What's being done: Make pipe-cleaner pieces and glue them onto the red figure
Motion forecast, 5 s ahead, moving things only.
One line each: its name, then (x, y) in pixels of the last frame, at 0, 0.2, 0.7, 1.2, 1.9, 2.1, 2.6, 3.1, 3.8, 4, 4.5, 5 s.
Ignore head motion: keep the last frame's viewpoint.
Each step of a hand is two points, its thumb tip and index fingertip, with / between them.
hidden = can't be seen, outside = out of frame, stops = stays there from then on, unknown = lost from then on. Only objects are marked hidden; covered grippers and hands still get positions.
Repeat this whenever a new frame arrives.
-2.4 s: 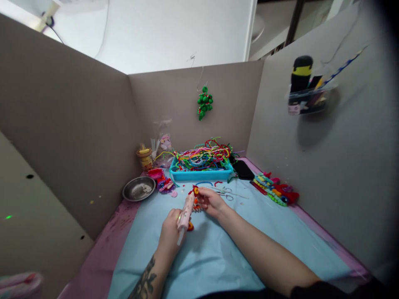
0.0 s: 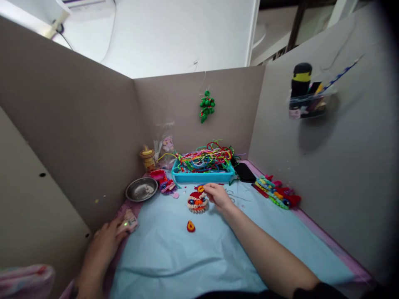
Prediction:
pink hot glue gun: (127, 223) (125, 225) (122, 230) stops
red and orange pipe-cleaner ear: (200, 189) (201, 189) (190, 192) (189, 196) stops
left hand: (123, 231)/(121, 224) (139, 219)/(138, 211) (176, 194)/(181, 191) (184, 198)/(186, 196) (187, 193)/(189, 188) (190, 195)/(191, 193) (191, 194)/(192, 194) (191, 194)/(192, 194) (191, 197)/(191, 197) (191, 196)/(193, 195) (191, 195)/(192, 192) (192, 195)/(193, 199)
right hand: (204, 187)/(205, 191) (205, 186)/(206, 189) (190, 188)/(190, 189) (190, 191)/(189, 193) (193, 186)/(192, 189) (203, 196)/(199, 193) (201, 204)/(197, 199) stops

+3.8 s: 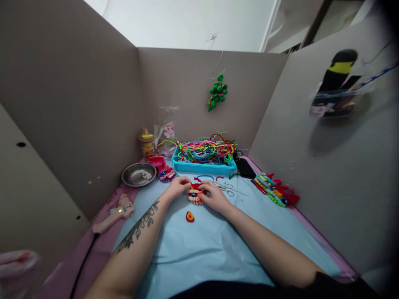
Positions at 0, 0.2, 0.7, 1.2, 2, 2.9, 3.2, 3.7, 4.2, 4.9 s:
left hand: (191, 186)/(191, 187) (191, 186)/(193, 185) (191, 185)/(193, 182) (193, 184)/(193, 188) (192, 183)/(194, 179) (191, 183)/(190, 187) stops
right hand: (201, 195)/(197, 190) (201, 195)/(197, 190) (201, 195)/(197, 190) (201, 195)/(197, 190) (201, 195)/(196, 190) (201, 195)/(196, 191) (201, 195)/(196, 191) (199, 197)/(194, 189) (196, 201)/(190, 193) (195, 201)/(191, 194)

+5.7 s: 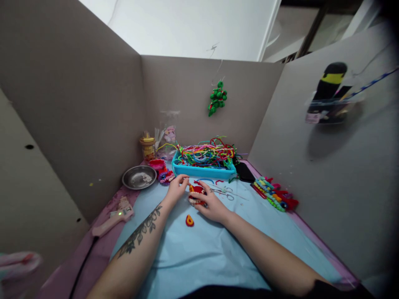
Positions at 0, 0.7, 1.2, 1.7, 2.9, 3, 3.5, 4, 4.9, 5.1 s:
left hand: (188, 179)/(189, 178) (138, 168)/(143, 165) (170, 173)/(167, 174) (177, 181)/(173, 179) (177, 193)/(175, 194) (181, 190)/(179, 192) (184, 189)/(190, 185) (186, 191)/(194, 187) (186, 191)/(197, 188) (187, 191)/(197, 189)
right hand: (197, 206)/(191, 195) (200, 201)/(196, 192) (221, 183)/(218, 178) (219, 184)/(217, 179) (214, 189)/(211, 184) (212, 190)/(209, 187) (203, 194)/(196, 189) (201, 198)/(197, 192) stops

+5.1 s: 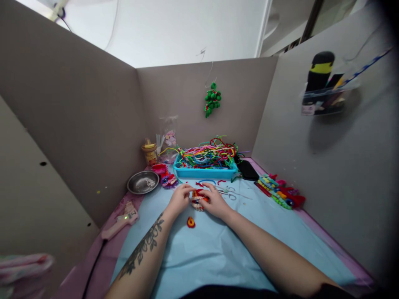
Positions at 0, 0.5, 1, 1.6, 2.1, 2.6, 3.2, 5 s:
left hand: (187, 194)/(198, 190) (187, 194)/(198, 190) (187, 194)/(198, 191) (188, 194)/(198, 191) (188, 195)/(198, 191) (188, 194)/(198, 192) (187, 192)/(194, 183) (120, 228)/(122, 216)
right hand: (202, 200)/(197, 195) (201, 200)/(197, 194) (201, 200)/(197, 194) (201, 201)/(197, 195) (201, 200)/(197, 195) (201, 200)/(197, 195) (201, 201)/(197, 194) (191, 226)/(190, 223)

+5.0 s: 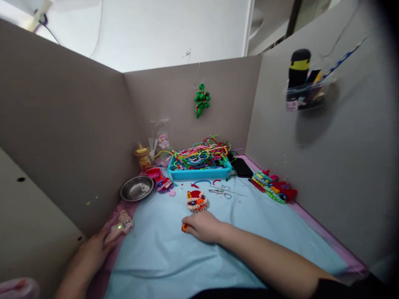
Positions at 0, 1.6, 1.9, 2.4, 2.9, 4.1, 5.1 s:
pink hot glue gun: (119, 228) hidden (168, 219) (172, 223) (185, 241) stops
orange pipe-cleaner loop: (185, 227) (184, 225) (186, 225) (191, 205) stops
right hand: (187, 230)/(187, 227) (189, 227)/(186, 222) (188, 228)/(188, 226) (197, 207)/(192, 206) (200, 206)/(195, 205) (199, 211)/(193, 212) (201, 208)/(195, 209)

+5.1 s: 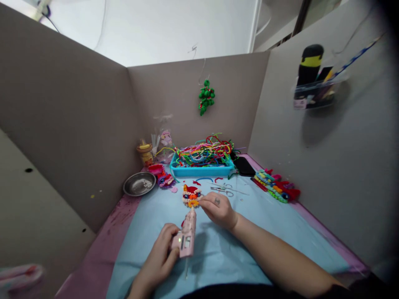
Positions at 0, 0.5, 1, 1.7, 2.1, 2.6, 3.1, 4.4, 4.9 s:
pink hot glue gun: (187, 234) (187, 234) (185, 232) (185, 232) (186, 232) (180, 232) (130, 217) (124, 224) (124, 224)
orange pipe-cleaner loop: (193, 203) (194, 202) (195, 202) (195, 203) (196, 201) (197, 200) (194, 205) (190, 213) (191, 210)
red pipe-cleaner teardrop: (183, 224) (183, 224) (183, 224) (183, 224) (183, 224) (183, 224) (183, 224) (186, 208) (185, 203)
left hand: (178, 246)/(183, 236) (178, 245)/(183, 235) (177, 244)/(182, 235) (177, 242)/(182, 234) (179, 243)/(184, 234) (172, 243)/(175, 225) (126, 223)/(126, 214) (185, 208)/(185, 207) (183, 208)/(185, 204)
right hand: (204, 205)/(198, 205) (205, 204)/(199, 203) (205, 204)/(199, 204) (207, 204)/(199, 203) (207, 201)/(201, 201) (208, 201)/(201, 201) (201, 202)/(199, 204) (194, 210)/(197, 212) (195, 209)/(198, 211)

